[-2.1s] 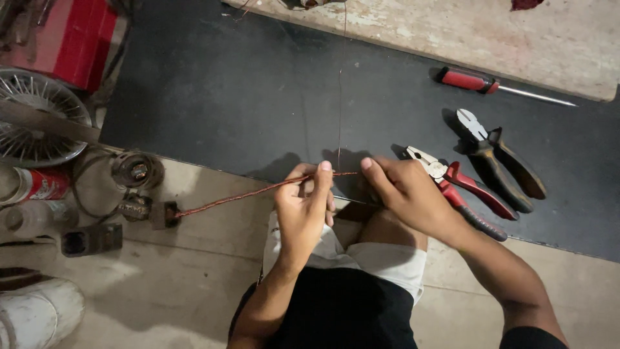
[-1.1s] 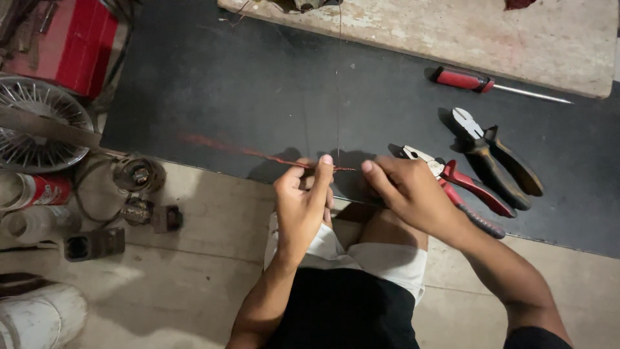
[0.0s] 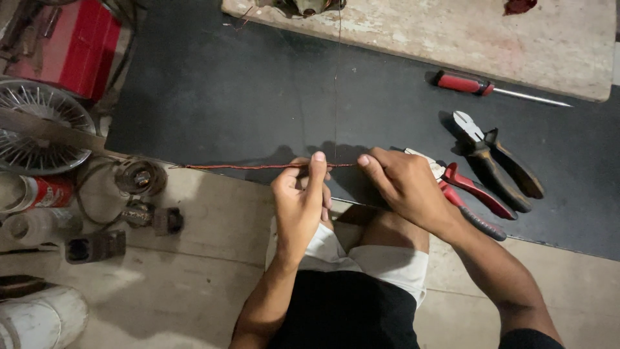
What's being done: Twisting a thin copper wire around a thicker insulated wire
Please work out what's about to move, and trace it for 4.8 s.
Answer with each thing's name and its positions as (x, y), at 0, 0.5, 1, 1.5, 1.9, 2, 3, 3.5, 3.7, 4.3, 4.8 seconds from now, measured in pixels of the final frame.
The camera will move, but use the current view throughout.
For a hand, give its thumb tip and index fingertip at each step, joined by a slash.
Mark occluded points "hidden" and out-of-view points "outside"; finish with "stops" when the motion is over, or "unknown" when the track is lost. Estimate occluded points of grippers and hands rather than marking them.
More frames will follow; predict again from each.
thick reddish twisted wire: (266, 167) (267, 166) (254, 186) (258, 202) (258, 199) (257, 194) (263, 180) (262, 151) (256, 150) (250, 145) (246, 150)
left hand: (321, 157)/(330, 176) (323, 159)/(332, 174) (320, 175)/(326, 179) (314, 180)/(320, 178) (311, 176)/(320, 187) (314, 175)/(321, 188) (323, 164)/(330, 177) (331, 167)/(337, 161) (330, 166)/(335, 160) stops
right hand: (362, 163)/(374, 175) (366, 160)/(373, 175) (364, 183)/(357, 172) (353, 177)/(351, 169) (354, 172)/(356, 169) (356, 173)/(362, 177) (357, 161)/(370, 186) (355, 155)/(369, 191) (355, 169)/(361, 163) (357, 167)/(372, 183) (352, 155)/(367, 188)

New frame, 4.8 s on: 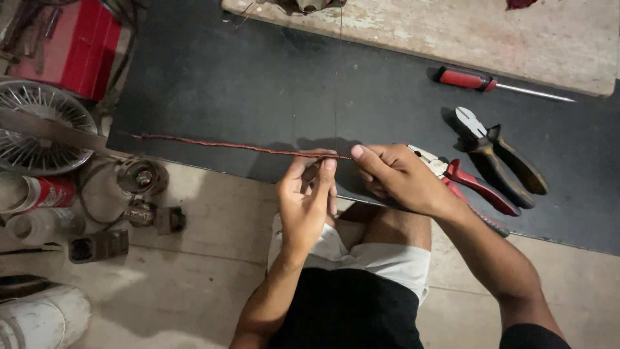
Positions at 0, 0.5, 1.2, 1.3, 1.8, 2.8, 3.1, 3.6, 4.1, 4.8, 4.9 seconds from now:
thick reddish twisted wire: (247, 147) (251, 159) (251, 176) (251, 179) (251, 177) (256, 140) (256, 130) (253, 146) (253, 147) (251, 151) (254, 145)
thin copper wire: (337, 85) (333, 84) (332, 84) (331, 83) (333, 83) (338, 82) (336, 82) (331, 82) (332, 80) (333, 74) (334, 73)
left hand: (332, 162)/(334, 153) (324, 165)/(325, 156) (320, 164)/(321, 160) (320, 163)/(321, 161) (322, 159)/(321, 164) (330, 151)/(331, 159) (327, 148)/(329, 151) (322, 152)/(326, 149) (318, 149)/(322, 150) (320, 143)/(321, 152) (321, 141)/(321, 151)
right hand: (354, 152)/(369, 185) (352, 160)/(357, 169) (349, 150)/(364, 172) (345, 147)/(364, 176) (354, 167)/(357, 157) (355, 153)/(369, 183) (352, 150)/(366, 183) (353, 160)/(357, 151) (353, 155)/(367, 165) (350, 167)/(355, 149) (352, 163)/(360, 153)

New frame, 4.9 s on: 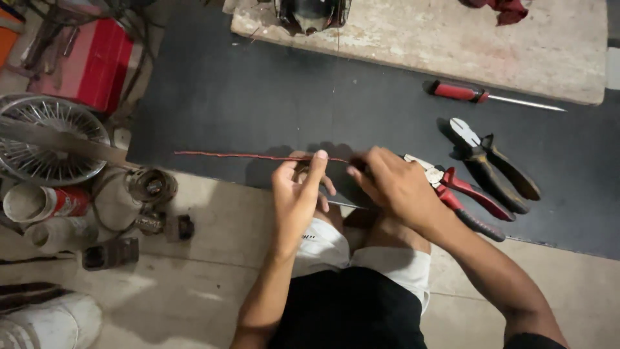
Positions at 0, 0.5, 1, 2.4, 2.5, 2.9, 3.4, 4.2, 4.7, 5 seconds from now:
thick reddish twisted wire: (262, 157) (268, 152) (268, 154) (260, 145) (260, 143) (261, 145) (267, 140) (269, 137) (263, 130) (263, 130)
thin copper wire: (334, 91) (337, 88) (336, 87) (336, 82) (336, 82) (335, 82) (337, 80) stops
left hand: (323, 153)/(324, 162) (327, 151)/(331, 158) (325, 150)/(328, 157) (323, 143)/(328, 149) (323, 142)/(329, 148) (322, 142)/(326, 154) (326, 137)/(331, 143) (324, 133)/(329, 142) (326, 130)/(331, 136) (326, 128)/(332, 139)
right hand: (352, 173)/(360, 163) (360, 167)/(362, 165) (351, 146)/(367, 177) (351, 148)/(363, 177) (351, 143)/(372, 168) (354, 161)/(363, 156) (357, 138)/(374, 170) (360, 147)/(361, 140) (355, 133)/(370, 163) (353, 129)/(366, 164)

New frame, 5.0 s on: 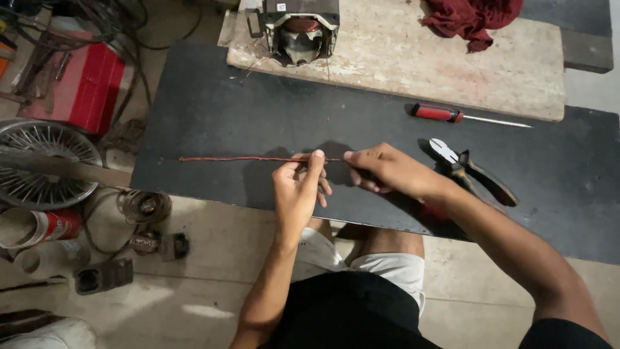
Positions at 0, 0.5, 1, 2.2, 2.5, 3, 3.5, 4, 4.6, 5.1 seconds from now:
thick reddish twisted wire: (262, 158) (258, 157) (268, 155) (267, 150) (264, 148) (272, 144) (271, 143) (270, 139) (268, 135) (280, 133)
thin copper wire: (327, 107) (327, 105) (329, 104) (329, 100) (329, 99) (333, 98) (333, 94) (334, 93) stops
left hand: (319, 153)/(325, 162) (317, 152)/(322, 158) (321, 147)/(327, 157) (320, 142)/(327, 155) (319, 140)/(325, 150) (324, 136)/(329, 149) (322, 133)/(328, 145) (324, 132)/(330, 146) (323, 129)/(329, 143) (327, 125)/(332, 139)
right hand: (344, 154)/(357, 185) (349, 157)/(363, 169) (346, 143)/(357, 174) (350, 161)/(362, 158) (350, 147)/(368, 159) (348, 135)/(360, 165) (353, 143)/(373, 156) (350, 134)/(361, 162) (356, 138)/(372, 152) (355, 122)/(374, 145)

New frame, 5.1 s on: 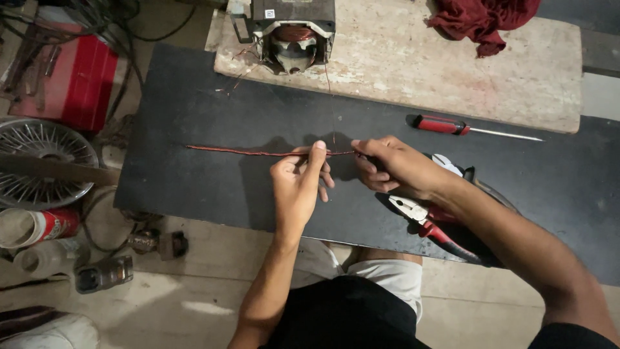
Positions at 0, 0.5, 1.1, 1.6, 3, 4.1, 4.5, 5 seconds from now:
thick reddish twisted wire: (270, 154) (268, 156) (268, 157) (267, 157) (261, 151) (263, 155) (262, 155) (256, 152)
left hand: (322, 145)/(327, 158) (323, 146)/(329, 159) (324, 147)/(331, 156) (323, 144)/(330, 155) (320, 140)/(327, 149) stops
right hand: (352, 142)/(373, 169) (354, 144)/(364, 180) (353, 143)/(365, 177) (355, 151)/(371, 162) (350, 139)/(374, 166) (348, 134)/(366, 159) (346, 130)/(361, 163) (353, 140)/(364, 145)

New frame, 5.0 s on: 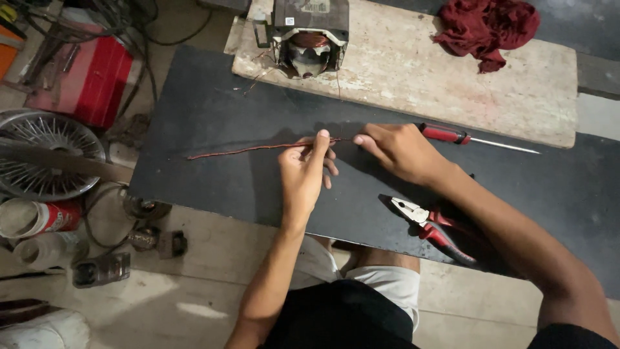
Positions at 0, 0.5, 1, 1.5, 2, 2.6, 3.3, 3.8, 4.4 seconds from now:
thick reddish twisted wire: (268, 147) (276, 138) (277, 140) (273, 143) (270, 136) (274, 135) (270, 125) (271, 125) (272, 131)
left hand: (326, 134)/(334, 145) (328, 128)/(334, 140) (327, 129)/(333, 141) (327, 128)/(333, 139) (325, 125)/(334, 137) (325, 122)/(332, 134) (322, 115)/(333, 128) stops
right hand: (360, 140)/(370, 146) (355, 126)/(376, 150) (364, 138)/(367, 137) (351, 128)/(360, 147) (357, 122)/(361, 152) (363, 132)/(378, 136) (356, 114)/(371, 147) (364, 129)/(373, 128) (368, 124)/(379, 125)

